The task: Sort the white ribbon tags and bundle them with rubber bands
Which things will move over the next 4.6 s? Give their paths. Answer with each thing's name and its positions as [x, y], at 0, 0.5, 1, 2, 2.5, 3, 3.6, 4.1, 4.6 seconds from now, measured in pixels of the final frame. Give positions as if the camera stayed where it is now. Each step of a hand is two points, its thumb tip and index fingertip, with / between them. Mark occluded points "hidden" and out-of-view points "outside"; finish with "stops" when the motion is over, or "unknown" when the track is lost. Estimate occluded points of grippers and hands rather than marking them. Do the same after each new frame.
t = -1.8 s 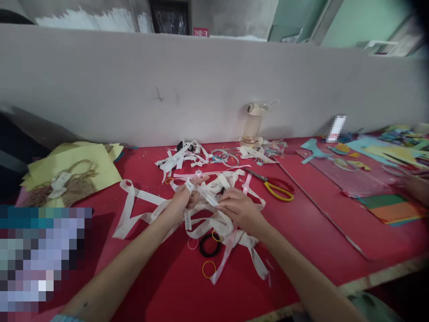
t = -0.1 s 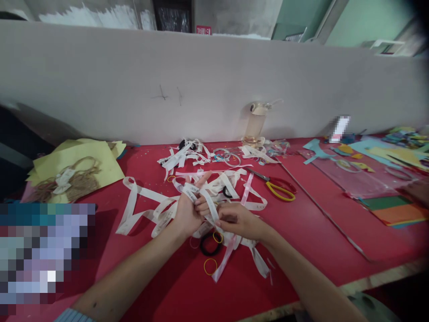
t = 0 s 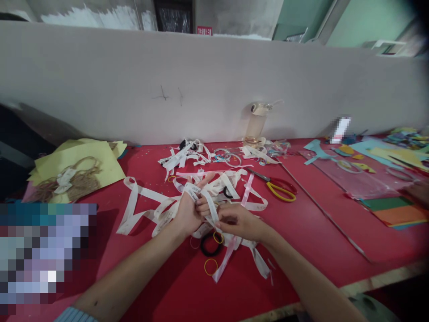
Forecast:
bunch of white ribbon tags: [202, 197] [202, 199] [202, 200] [217, 200] [220, 210] [224, 215] [211, 202] [208, 202] [204, 202]
left hand: [200, 180]/[214, 183] [198, 182]/[211, 187] [201, 186]/[211, 183] [232, 207]/[232, 193] [235, 211]/[242, 214] [244, 224]/[249, 215] [227, 202]/[230, 198] [213, 189]/[219, 188] [215, 192]/[217, 179]
right hand: [217, 225]/[224, 229] [224, 224]/[230, 224] [224, 216]/[231, 218] [226, 203]/[225, 206] [229, 201]/[225, 201] [228, 205]/[222, 201] [220, 210]/[219, 209] [215, 216]/[215, 209] [213, 222]/[217, 213]

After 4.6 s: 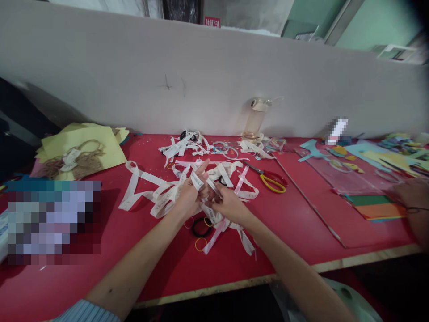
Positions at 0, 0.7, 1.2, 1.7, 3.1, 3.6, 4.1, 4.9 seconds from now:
bunch of white ribbon tags: [199, 184] [204, 191] [201, 185] [198, 186] [193, 188] [203, 186] [201, 184] [207, 193]
left hand: [209, 174]/[212, 165] [222, 194]/[228, 180] [213, 179]/[217, 174] unknown
right hand: [207, 204]/[210, 196] [219, 188]/[215, 190] [214, 193]/[213, 196] [209, 197]/[210, 200] [195, 221]/[189, 195] [203, 214]/[199, 191] [211, 202]/[204, 188] [212, 196]/[206, 190]

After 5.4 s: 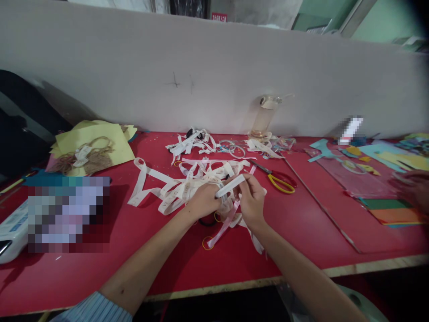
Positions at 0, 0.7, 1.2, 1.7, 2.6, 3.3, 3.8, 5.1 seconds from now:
bunch of white ribbon tags: [223, 191] [217, 186] [203, 183] [201, 181] [203, 183] [206, 184] [211, 186] [206, 185]
black elastic hair tie: [207, 218] [207, 218] [207, 218] [208, 212] [210, 204] [216, 194] [219, 192] [215, 185]
left hand: [216, 199]/[221, 201] [228, 189]/[232, 179] [205, 166]/[213, 163] [205, 166]/[214, 163] [210, 169]/[220, 167] [215, 174]/[222, 184] [224, 181]/[227, 187] [215, 173]/[222, 177]
right hand: [241, 178]/[236, 183] [240, 176]/[239, 186] [212, 200]/[214, 210] [211, 212]/[205, 207] [219, 201]/[215, 199] [222, 192]/[221, 189] [224, 187]/[226, 185] [216, 198]/[208, 197]

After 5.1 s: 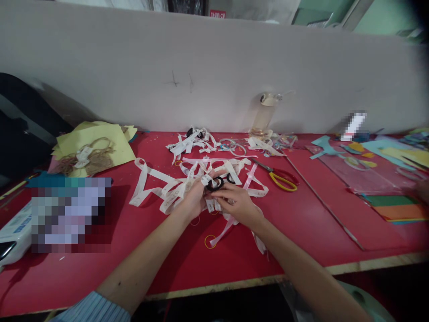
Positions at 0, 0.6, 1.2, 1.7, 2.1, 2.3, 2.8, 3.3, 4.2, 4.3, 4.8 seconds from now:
black elastic hair tie: [215, 183] [219, 183] [223, 178] [224, 177] [224, 179] [220, 180] [220, 181] [222, 181] [227, 178] stops
left hand: [215, 172]/[222, 175] [221, 177]/[223, 178] [221, 176]/[225, 172] [226, 182]/[225, 170] [223, 177]/[224, 172] [218, 172]/[225, 175] [214, 169]/[224, 177] [219, 173]/[229, 175] [228, 181]/[229, 170] stops
right hand: [217, 197]/[209, 196] [218, 200]/[208, 193] [219, 196]/[212, 186] [222, 191]/[216, 186] [220, 192]/[217, 187] [218, 192]/[215, 186] [217, 194]/[213, 188] [220, 195]/[215, 193] stops

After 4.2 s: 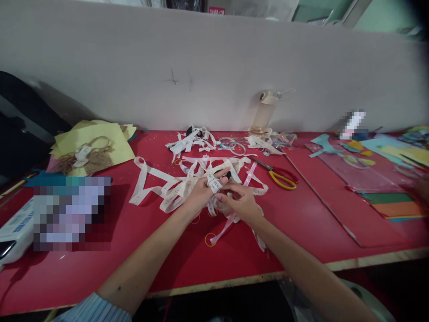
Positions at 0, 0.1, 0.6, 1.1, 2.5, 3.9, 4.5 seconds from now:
black elastic hair tie: [227, 176] [227, 176] [226, 175] [228, 176] [215, 173] [223, 177] [221, 177]
left hand: [228, 179]/[229, 168] [228, 180]/[230, 169] [226, 178]/[228, 168] [226, 178]/[229, 170] [210, 168]/[220, 178] [219, 172]/[228, 178] [215, 171]/[225, 179]

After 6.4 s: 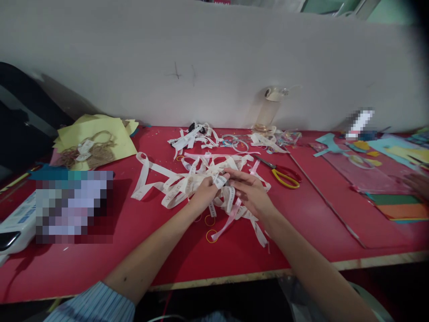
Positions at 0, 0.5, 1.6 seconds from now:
left hand: [229, 176]/[226, 186] [235, 184]/[235, 174] [226, 174]/[221, 185]

